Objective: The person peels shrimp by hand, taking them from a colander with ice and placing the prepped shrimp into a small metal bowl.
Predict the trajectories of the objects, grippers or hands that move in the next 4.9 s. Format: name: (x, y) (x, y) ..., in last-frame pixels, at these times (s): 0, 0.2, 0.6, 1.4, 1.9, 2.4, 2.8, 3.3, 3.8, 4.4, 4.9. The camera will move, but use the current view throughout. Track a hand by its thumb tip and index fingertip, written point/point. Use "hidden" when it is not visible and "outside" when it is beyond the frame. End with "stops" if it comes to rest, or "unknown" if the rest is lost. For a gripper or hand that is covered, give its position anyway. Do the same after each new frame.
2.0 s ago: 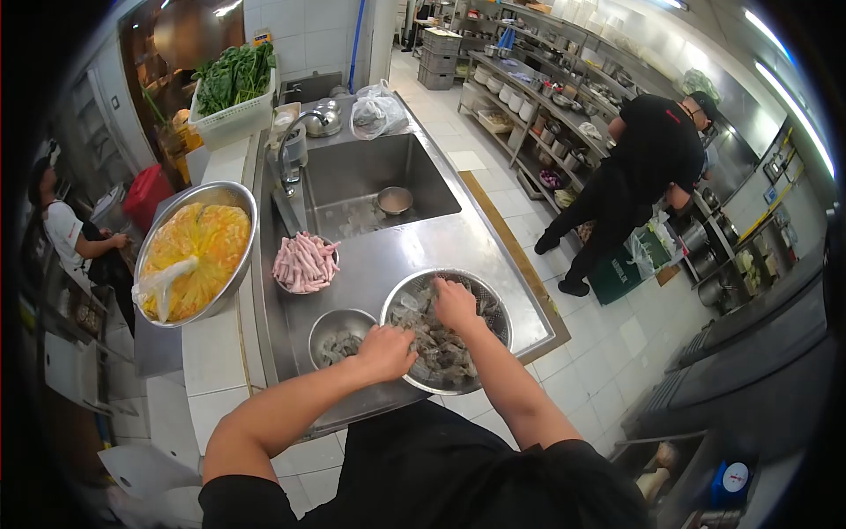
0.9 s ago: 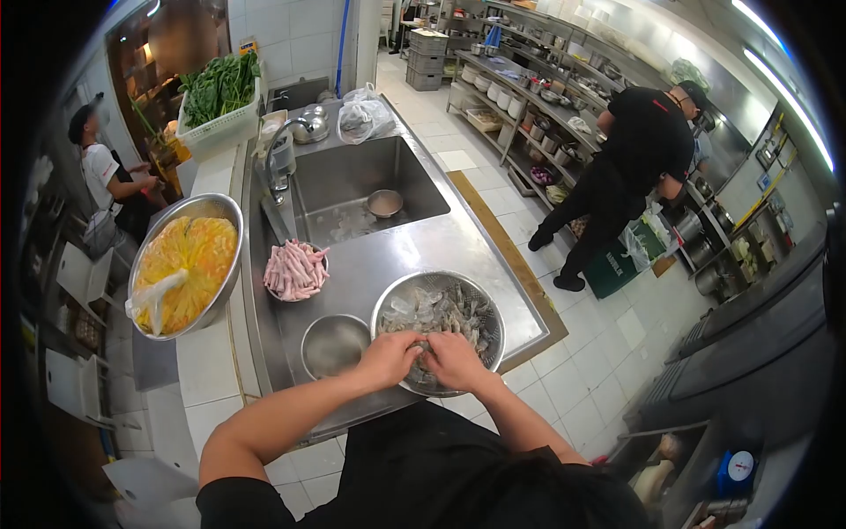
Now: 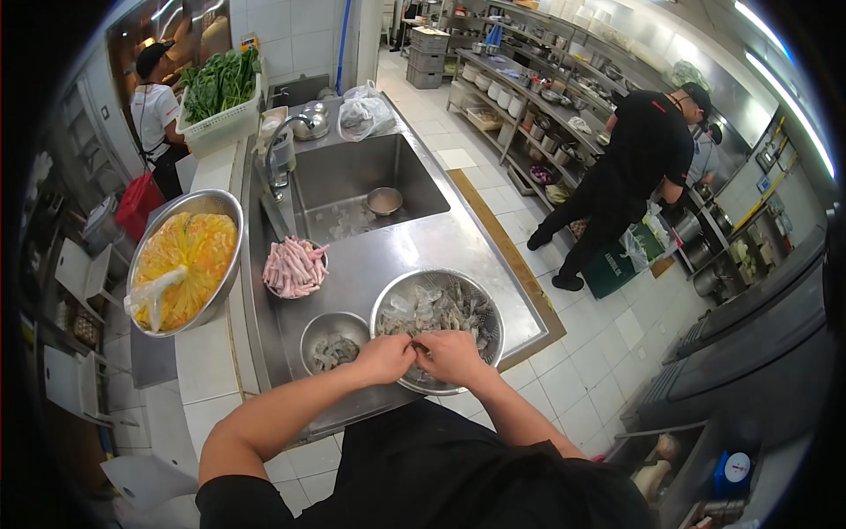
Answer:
left hand: (412, 345)/(405, 347) (411, 344)/(402, 346) (416, 346)/(406, 346) (419, 329)/(411, 343) (421, 327)/(413, 344) (417, 377)/(413, 345) (403, 364)/(410, 341) (411, 351)/(412, 324) (410, 352)/(410, 325) (410, 359)/(408, 337) (410, 358)/(407, 339)
right hand: (420, 350)/(419, 339) (416, 351)/(422, 342) (424, 341)/(426, 336) (437, 333)/(423, 325) (453, 311)/(442, 306) (414, 305)/(416, 293) (458, 309)/(465, 305) (449, 301)/(456, 304) (466, 322)/(475, 322) (454, 326)/(461, 315) (451, 334)/(462, 323)

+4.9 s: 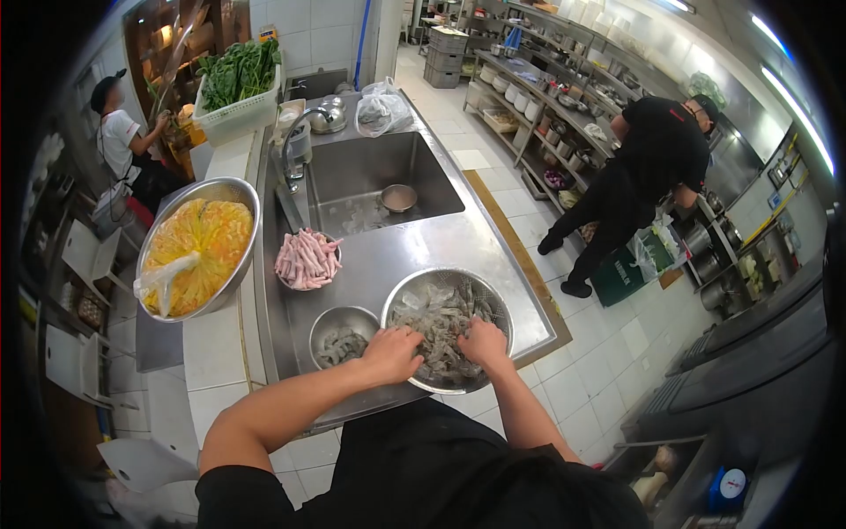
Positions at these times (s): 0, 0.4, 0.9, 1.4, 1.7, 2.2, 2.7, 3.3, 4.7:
left hand: (420, 355)/(418, 337) (424, 346)/(426, 321) (426, 334)/(413, 335) (426, 312)/(424, 329) (424, 314)/(423, 331) (417, 328)/(412, 339) (426, 345)/(416, 345) (426, 338)/(416, 337) (433, 338)/(422, 318)
right hand: (462, 334)/(473, 323) (452, 327)/(459, 317) (435, 333)/(433, 312) (438, 330)/(442, 329) (438, 333)/(441, 333) (442, 335)/(442, 323) (425, 350)/(437, 343) (442, 338)/(434, 337) (483, 292)/(476, 282)

